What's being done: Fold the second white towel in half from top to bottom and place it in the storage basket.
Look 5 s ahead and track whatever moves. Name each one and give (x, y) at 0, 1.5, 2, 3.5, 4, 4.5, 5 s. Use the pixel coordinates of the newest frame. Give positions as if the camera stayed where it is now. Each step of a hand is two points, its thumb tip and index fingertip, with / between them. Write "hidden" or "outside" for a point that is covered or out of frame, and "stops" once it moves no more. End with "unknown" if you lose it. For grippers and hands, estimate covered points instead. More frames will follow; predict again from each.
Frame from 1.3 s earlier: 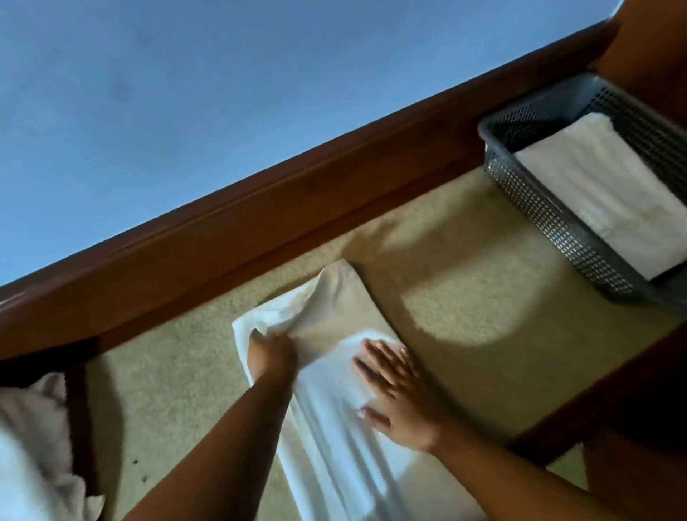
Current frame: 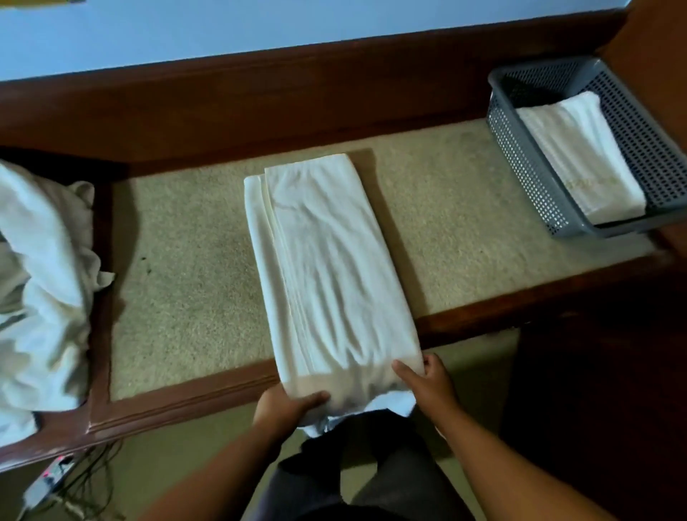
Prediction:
white towel with gold hotel lettering: (335, 295) (371, 384) (376, 405) (314, 222) (314, 215) (312, 220) (317, 235)
left hand: (331, 400)/(313, 395) outside outside/(381, 457) (255, 213)/(249, 203) (265, 150)/(258, 153) (265, 178)/(257, 179) (268, 182)/(260, 199)
right hand: (393, 367)/(409, 361) (474, 494)/(469, 489) (433, 499)/(428, 503) (394, 142)/(391, 170) (357, 146)/(371, 138) (346, 159)/(356, 170) (326, 165)/(349, 175)

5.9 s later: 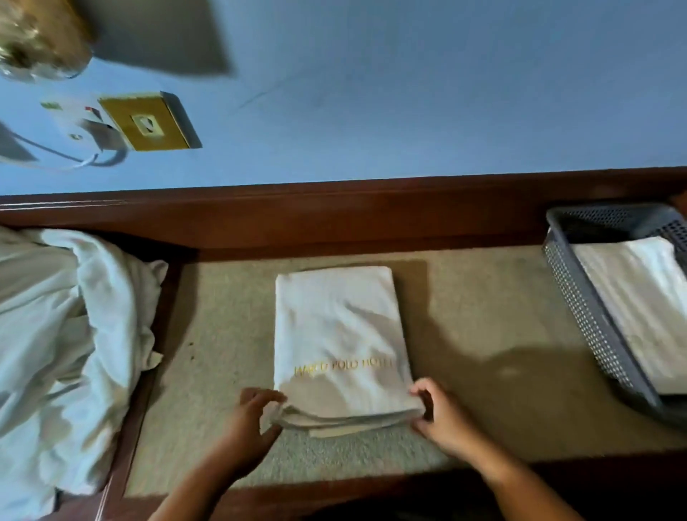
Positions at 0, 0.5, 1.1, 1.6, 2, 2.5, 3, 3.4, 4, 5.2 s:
white towel with gold hotel lettering: (343, 346) (342, 352) (342, 359) (342, 359) (344, 360) (357, 375) (602, 374) outside (672, 314) (661, 319)
left hand: (284, 429)/(291, 399) (293, 414)/(287, 425) (291, 437)/(281, 448) (291, 440)/(286, 443) (282, 427)/(268, 416) (309, 381)/(318, 381) (551, 372)/(540, 345) outside (680, 325)/(654, 277) (637, 320)/(606, 253)
right hand: (413, 427)/(401, 391) (399, 402)/(401, 403) (400, 413)/(413, 408) (401, 414)/(415, 403) (398, 406)/(418, 391) (418, 385)/(404, 367) outside/(673, 357) outside (685, 317)/outside outside

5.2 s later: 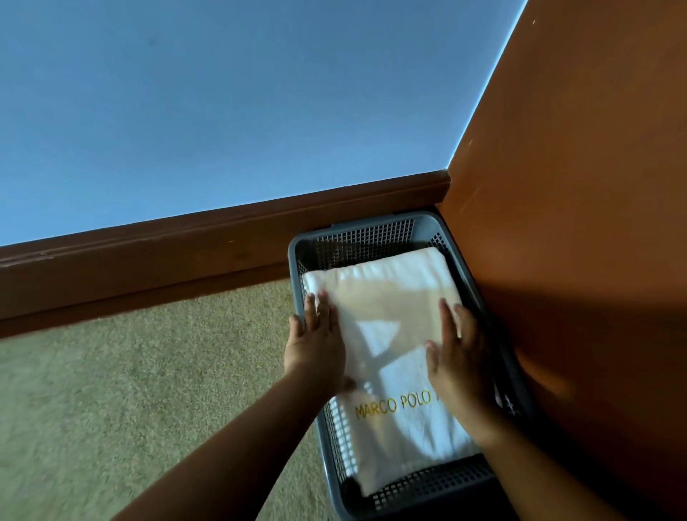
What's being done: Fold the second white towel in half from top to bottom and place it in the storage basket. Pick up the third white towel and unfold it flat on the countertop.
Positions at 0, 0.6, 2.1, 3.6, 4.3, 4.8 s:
white towel with gold hotel lettering: (395, 365) (383, 352) stops
left hand: (360, 376)/(331, 296) (363, 362)/(346, 307) outside outside outside outside
right hand: (431, 341)/(446, 304) (385, 334)/(406, 293) outside outside outside outside

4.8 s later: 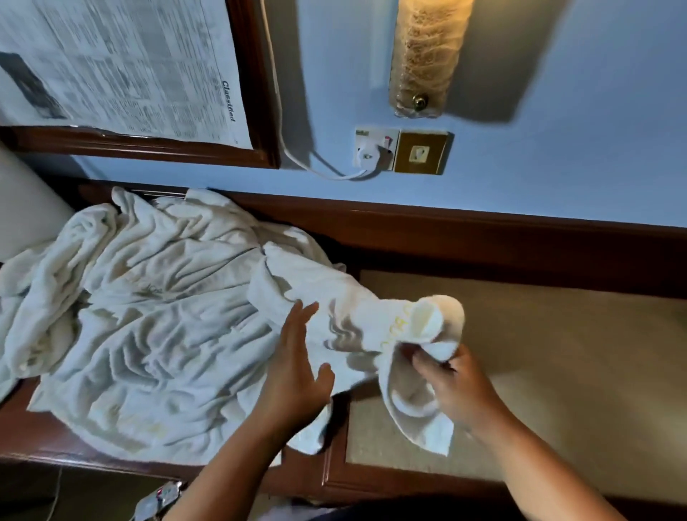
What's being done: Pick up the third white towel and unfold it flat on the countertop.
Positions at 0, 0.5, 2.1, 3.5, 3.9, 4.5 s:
white towel: (349, 322) (374, 351) (278, 220) (387, 290) (468, 243) outside
left hand: (327, 363)/(316, 305) (326, 317)/(321, 331) (313, 116)/(312, 105) (297, 285)/(300, 258) (423, 74)/(402, 81) outside
right hand: (402, 353)/(398, 346) (517, 377)/(512, 375) (299, 207)/(335, 174) (482, 285)/(484, 261) (588, 358)/(620, 339) unknown

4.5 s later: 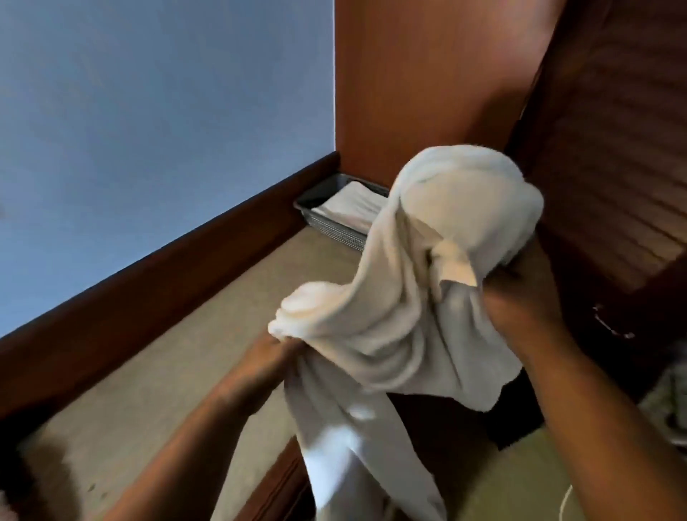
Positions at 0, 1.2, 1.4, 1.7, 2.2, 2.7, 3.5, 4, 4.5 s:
white towel: (403, 322) (439, 224) (461, 241) (510, 300) (439, 413) (475, 425) (505, 409) (478, 397) (495, 440)
left hand: (329, 328)/(328, 309) (401, 163)/(401, 159) (421, 207)/(412, 189) (424, 301)/(435, 283) (337, 376)/(340, 393) (421, 366)/(415, 361) (432, 360)/(437, 375) (412, 435)/(425, 442) (434, 403)/(431, 384)
right hand: (468, 251)/(476, 219) (441, 179)/(433, 183) (457, 174)/(448, 185) (491, 248)/(492, 250) (432, 315)/(431, 315) (452, 386)/(410, 361) (461, 349)/(429, 298) (478, 285)/(473, 303) (464, 375)/(458, 376)

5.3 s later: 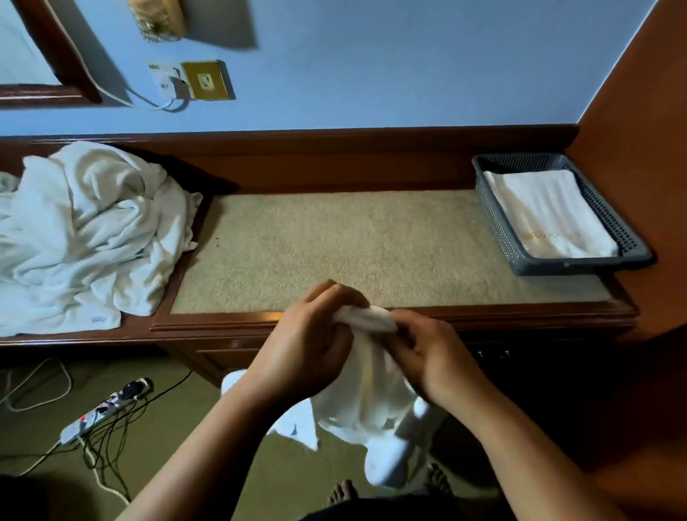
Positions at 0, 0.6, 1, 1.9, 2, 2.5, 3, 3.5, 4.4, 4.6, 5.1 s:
white towel: (360, 392) (368, 355) (365, 355) (360, 386) (359, 383) (365, 386) (349, 392) (355, 391) (400, 403) (395, 400) (356, 378)
left hand: (341, 327)/(364, 308) (250, 318)/(264, 316) (264, 288)/(270, 292) (345, 310)/(354, 306) (334, 308)/(341, 300) (336, 313)/(345, 291) (357, 326)/(308, 239) (365, 326)/(322, 234) (388, 351)/(389, 343) (385, 350)/(378, 343) (362, 309)/(352, 324)
right hand: (374, 333)/(373, 320) (441, 288)/(454, 308) (438, 305)/(448, 293) (398, 335)/(385, 311) (388, 338)/(374, 315) (361, 306)/(365, 301) (369, 312)/(363, 278) (371, 319)/(359, 286) (403, 327)/(406, 324) (401, 322)/(405, 319) (409, 244)/(408, 240)

